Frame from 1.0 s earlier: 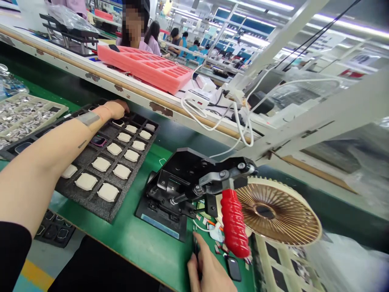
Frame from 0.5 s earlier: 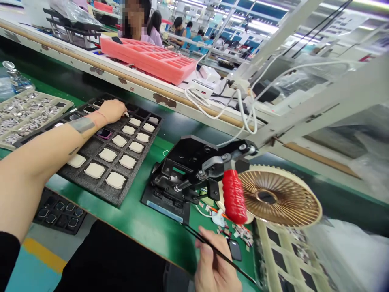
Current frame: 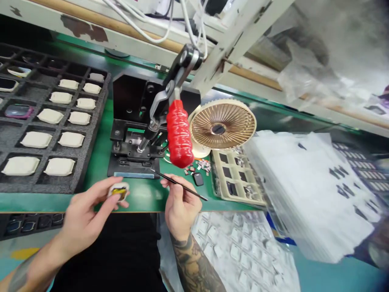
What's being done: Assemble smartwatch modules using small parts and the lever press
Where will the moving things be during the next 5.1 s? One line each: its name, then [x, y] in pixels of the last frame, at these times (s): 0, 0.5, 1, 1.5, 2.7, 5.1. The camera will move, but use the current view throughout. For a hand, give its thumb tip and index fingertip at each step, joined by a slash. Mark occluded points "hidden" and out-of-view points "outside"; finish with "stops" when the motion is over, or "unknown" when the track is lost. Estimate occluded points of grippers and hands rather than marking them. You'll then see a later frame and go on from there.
black tweezers: [181, 185] [164, 191] [167, 186] [261, 235] [173, 189] [173, 189]
smartwatch module: [119, 191] [132, 182] [127, 178] [127, 180] [140, 187] hidden
left hand: [115, 197]/[117, 181] [135, 186]/[137, 173] [131, 182]/[130, 167] [132, 182]/[128, 166] [141, 192]/[135, 180] unknown
right hand: [174, 183]/[171, 178] [154, 189]/[150, 184] [167, 186]/[164, 179] [259, 221]/[245, 227] [252, 193]/[247, 188] [211, 232]/[216, 228]

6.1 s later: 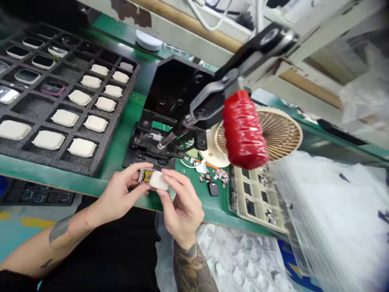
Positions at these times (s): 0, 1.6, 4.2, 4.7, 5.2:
black tweezers: [187, 193] [187, 193] [187, 193] [193, 196] [200, 198]
smartwatch module: [146, 176] [145, 179] [89, 45] [108, 56] [108, 56]
smartwatch module: [58, 51] [58, 51] hidden [52, 43] [19, 24]
cream watch back cover: [159, 181] [145, 177] [89, 45] [108, 56] [108, 56]
press lever with red handle: [244, 130] outside [235, 132] stops
left hand: [151, 184]/[154, 167] [150, 190]/[144, 176] [97, 52]/[97, 48] [60, 58]/[65, 57] [60, 50]/[74, 66]

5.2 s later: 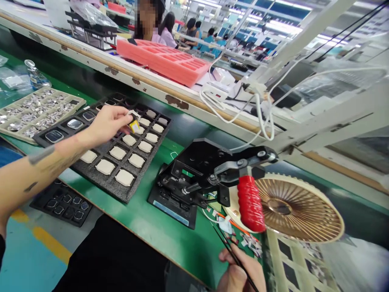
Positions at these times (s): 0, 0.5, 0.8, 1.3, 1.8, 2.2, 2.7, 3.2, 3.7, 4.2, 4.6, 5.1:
black tweezers: [222, 261] [232, 268] [210, 255] [204, 249] [206, 246] [210, 253] [203, 247] [215, 271] outside [224, 259] [211, 242] [211, 242]
smartwatch module: [134, 122] [187, 226] [185, 220] [184, 219] [183, 217] [191, 224] [188, 223] [190, 222] [194, 229] [199, 242] [205, 249] [204, 251]
left hand: [134, 118]/[135, 123] [180, 224]/[183, 214] [180, 223]/[177, 213] [178, 225]/[176, 215] [176, 220]/[175, 206] [177, 222]/[176, 205] [176, 225]/[173, 200] [175, 221]/[171, 222] [169, 219]/[168, 218] [178, 232]/[172, 219] [179, 236]/[175, 220] [178, 242]/[178, 235]

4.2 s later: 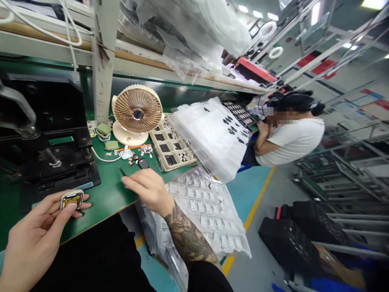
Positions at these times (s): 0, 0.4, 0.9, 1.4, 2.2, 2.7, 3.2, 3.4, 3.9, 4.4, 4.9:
black tweezers: [126, 178] [119, 175] stops
smartwatch module: [72, 200] [73, 203] [86, 202] [85, 204] [74, 204] [74, 200] [74, 195] [75, 197] [65, 201] [68, 205] [62, 201]
cream watch back cover: hidden hidden hidden hidden hidden hidden [174, 192] [103, 194] [66, 199] [68, 204] [62, 200]
left hand: [78, 202]/[76, 193] [80, 204]/[74, 193] [85, 207]/[87, 200] [85, 206]/[90, 205] [78, 205]/[76, 205] unknown
right hand: [133, 185]/[124, 181] [182, 156]/[178, 152] [173, 153]/[174, 151] [88, 199]/[73, 200] [87, 218]/[71, 205] [178, 215]/[176, 203] [171, 198]/[178, 189] [99, 204]/[108, 191] [72, 208]/[61, 195] [67, 205]/[65, 203] [40, 159]/[64, 115]

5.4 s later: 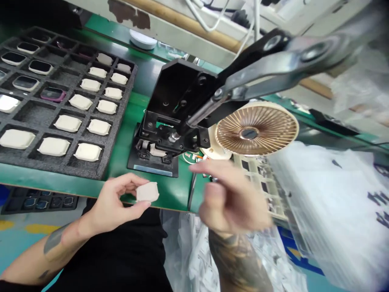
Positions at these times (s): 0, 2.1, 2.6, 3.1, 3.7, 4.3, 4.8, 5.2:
black tweezers: [192, 191] [192, 191] [199, 193] [208, 195] [193, 192] [188, 185] [187, 191] [185, 188]
smartwatch module: [147, 193] [35, 115] stops
smartwatch module: [40, 67] [40, 67] [44, 69] [22, 42] [153, 173] stops
cream watch back cover: [147, 191] [35, 115] stops
left hand: [152, 201]/[150, 186] [33, 114]/[37, 110] [37, 64]/[51, 66] [39, 46]/[44, 62] [162, 173]/[157, 163] [160, 180]/[158, 169] [158, 180]/[157, 166] [157, 181]/[157, 167]

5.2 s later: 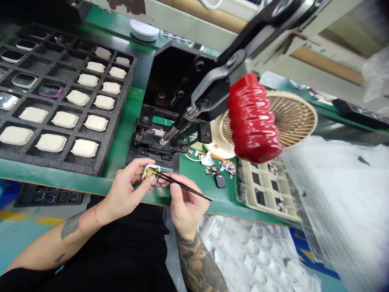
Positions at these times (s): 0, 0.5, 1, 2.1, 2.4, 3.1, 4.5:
black tweezers: [184, 186] [194, 196] [256, 221] [193, 188] stops
smartwatch module: [151, 173] [151, 171] [152, 175] [160, 182] [161, 182] [161, 180] [162, 185]
tiny watch component: hidden hidden hidden hidden hidden [281, 184] [171, 194]
left hand: [155, 178]/[155, 164] [154, 176]/[150, 176] [148, 174]/[150, 173] [157, 186]/[154, 169] unknown
right hand: [170, 183]/[171, 175] [182, 194]/[180, 185] [265, 220]/[251, 222] [287, 187]/[276, 180] [268, 183]/[272, 182] [285, 188]/[277, 186] [172, 195]/[172, 193]

